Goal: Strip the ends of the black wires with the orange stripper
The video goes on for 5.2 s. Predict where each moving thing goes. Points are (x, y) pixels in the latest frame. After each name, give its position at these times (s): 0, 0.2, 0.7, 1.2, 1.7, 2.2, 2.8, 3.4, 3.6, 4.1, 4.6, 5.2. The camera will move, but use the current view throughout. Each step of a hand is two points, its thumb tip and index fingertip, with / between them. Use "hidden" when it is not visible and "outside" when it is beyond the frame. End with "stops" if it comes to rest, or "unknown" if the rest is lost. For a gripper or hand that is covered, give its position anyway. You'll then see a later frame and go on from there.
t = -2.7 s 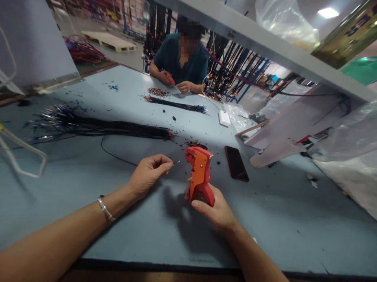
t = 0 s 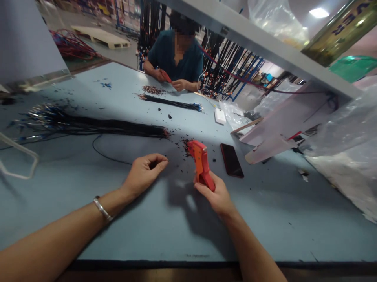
orange and red wire stripper: (201, 164) (201, 166) (195, 171) (190, 175) (189, 177) (190, 177) (190, 178) (191, 177) (193, 175) (198, 171) (180, 186) (180, 183)
single thin black wire: (115, 160) (115, 160) (117, 158) (118, 158) (118, 158) (118, 159) (118, 159) (119, 159) (117, 159) (118, 158) (124, 160) (129, 161)
left hand: (170, 163)/(169, 165) (168, 161)/(167, 162) (169, 161)/(169, 163) (166, 161)/(168, 163) (169, 162)/(170, 165) (168, 162)/(170, 166) (168, 163)/(169, 167) (168, 163)/(169, 166) (167, 162)/(168, 164) (168, 162)/(169, 166) (173, 168)/(172, 170) (180, 178)/(180, 179)
right hand: (196, 183)/(196, 180) (196, 187)/(194, 182) (197, 195)/(185, 187) (193, 200)/(182, 190) (192, 203)/(181, 193) (188, 200)/(183, 195) (185, 198)/(186, 201) (185, 197)/(188, 199) (186, 195)/(188, 197) (190, 196)/(186, 186) (189, 199)/(185, 178) (191, 195)/(188, 172)

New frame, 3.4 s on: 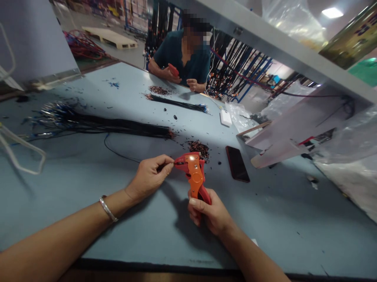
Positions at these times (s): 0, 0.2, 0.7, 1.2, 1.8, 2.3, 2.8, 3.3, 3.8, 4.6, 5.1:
orange and red wire stripper: (196, 179) (198, 178) (203, 174) (185, 188) (185, 185) (185, 183) (187, 181) (204, 169) (199, 175) (196, 180) (196, 180)
single thin black wire: (125, 158) (123, 158) (125, 157) (130, 159) (135, 161) (138, 161) (138, 162) (132, 161) (126, 159) stops
left hand: (174, 164)/(174, 168) (173, 163)/(173, 166) (174, 163)/(174, 167) (179, 170)/(177, 171) (186, 180)/(185, 181) (186, 183)/(189, 180) (185, 181)/(186, 181) (181, 171)/(179, 175) (172, 162)/(173, 163) (174, 162)/(174, 166) (174, 163)/(175, 166)
right hand: (190, 200)/(193, 202) (191, 198)/(192, 200) (196, 200)/(191, 189) (193, 202)/(190, 180) (196, 197)/(193, 175) (194, 195)/(192, 179) (194, 190)/(193, 186) (197, 189)/(196, 185) (200, 202)/(190, 190) (198, 209)/(188, 197) (199, 212)/(187, 198)

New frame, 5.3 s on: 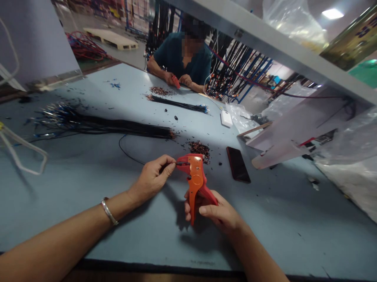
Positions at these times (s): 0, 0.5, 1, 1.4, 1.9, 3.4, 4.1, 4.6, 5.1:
orange and red wire stripper: (197, 181) (197, 182) (196, 182) (197, 183) (198, 183) (199, 180) (203, 175) (201, 178) (200, 181)
right hand: (200, 212)/(189, 199) (198, 213)/(188, 200) (194, 209)/(189, 204) (194, 207)/(192, 206) (196, 208)/(193, 207) (194, 203)/(198, 206) (203, 200)/(193, 190) (202, 208)/(191, 195) (200, 215)/(189, 197)

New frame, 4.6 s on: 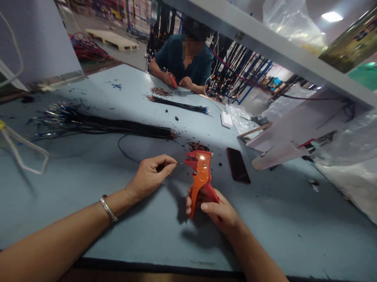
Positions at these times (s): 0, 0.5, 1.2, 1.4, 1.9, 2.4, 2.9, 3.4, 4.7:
orange and red wire stripper: (201, 178) (200, 181) (197, 186) (199, 183) (201, 186) (203, 185) (206, 189) (202, 195) (202, 179)
left hand: (176, 165)/(176, 167) (174, 162)/(174, 165) (173, 167)/(176, 167) (173, 167)/(176, 168) (171, 167)/(178, 166) (172, 173)/(181, 173) (170, 173)/(178, 171) (171, 178)/(180, 180) (175, 163)/(174, 167)
right hand: (202, 208)/(191, 195) (200, 214)/(189, 197) (200, 220)/(186, 205) (198, 217)/(187, 200) (200, 213)/(195, 206) (201, 212)/(196, 204) (208, 224)/(190, 208) (200, 223)/(188, 206) (200, 207)/(192, 194)

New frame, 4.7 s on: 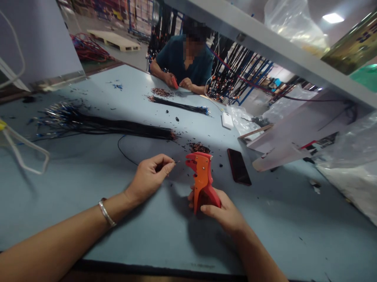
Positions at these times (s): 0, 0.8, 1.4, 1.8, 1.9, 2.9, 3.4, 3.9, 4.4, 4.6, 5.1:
orange and red wire stripper: (203, 180) (188, 184) (190, 180) (190, 179) (190, 179) (201, 180) (198, 181) (200, 180) (198, 183) stops
single thin black wire: (130, 160) (137, 166) (140, 167) (141, 167) (141, 167) (128, 158) (128, 158) (133, 158) stops
left hand: (176, 164)/(174, 168) (188, 176)/(185, 177) (191, 178)/(185, 184) (191, 177)/(186, 182) (190, 177)/(186, 181) (172, 158)/(173, 161) (170, 158)/(171, 158) (176, 164)/(178, 165) (177, 165)/(177, 171) stops
right hand: (201, 209)/(192, 195) (202, 201)/(195, 176) (202, 196)/(197, 182) (200, 193)/(197, 187) (200, 193)/(197, 188) (210, 203)/(191, 194) (202, 199)/(191, 193) (203, 209)/(191, 194) (202, 217)/(190, 200) stops

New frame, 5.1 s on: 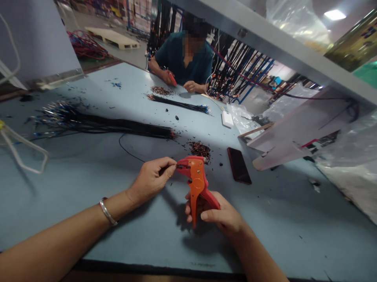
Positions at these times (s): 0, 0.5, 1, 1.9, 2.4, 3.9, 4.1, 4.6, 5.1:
orange and red wire stripper: (199, 183) (199, 184) (201, 185) (201, 183) (201, 181) (199, 183) (188, 187) (187, 185) (188, 184)
single thin black wire: (132, 156) (133, 155) (134, 155) (135, 156) (134, 157) (138, 162) (140, 163) stops
left hand: (176, 166)/(178, 170) (175, 167)/(177, 172) (175, 168)/(177, 173) (175, 168)/(178, 172) (176, 168)/(177, 172) (184, 171)/(182, 179) (186, 177)/(184, 179) (187, 181)/(189, 182) (184, 181)/(187, 182)
right hand: (201, 218)/(190, 200) (199, 215)/(192, 206) (197, 213)/(194, 210) (193, 210)/(198, 210) (195, 208)/(200, 210) (195, 205)/(192, 187) (197, 204)/(193, 181) stops

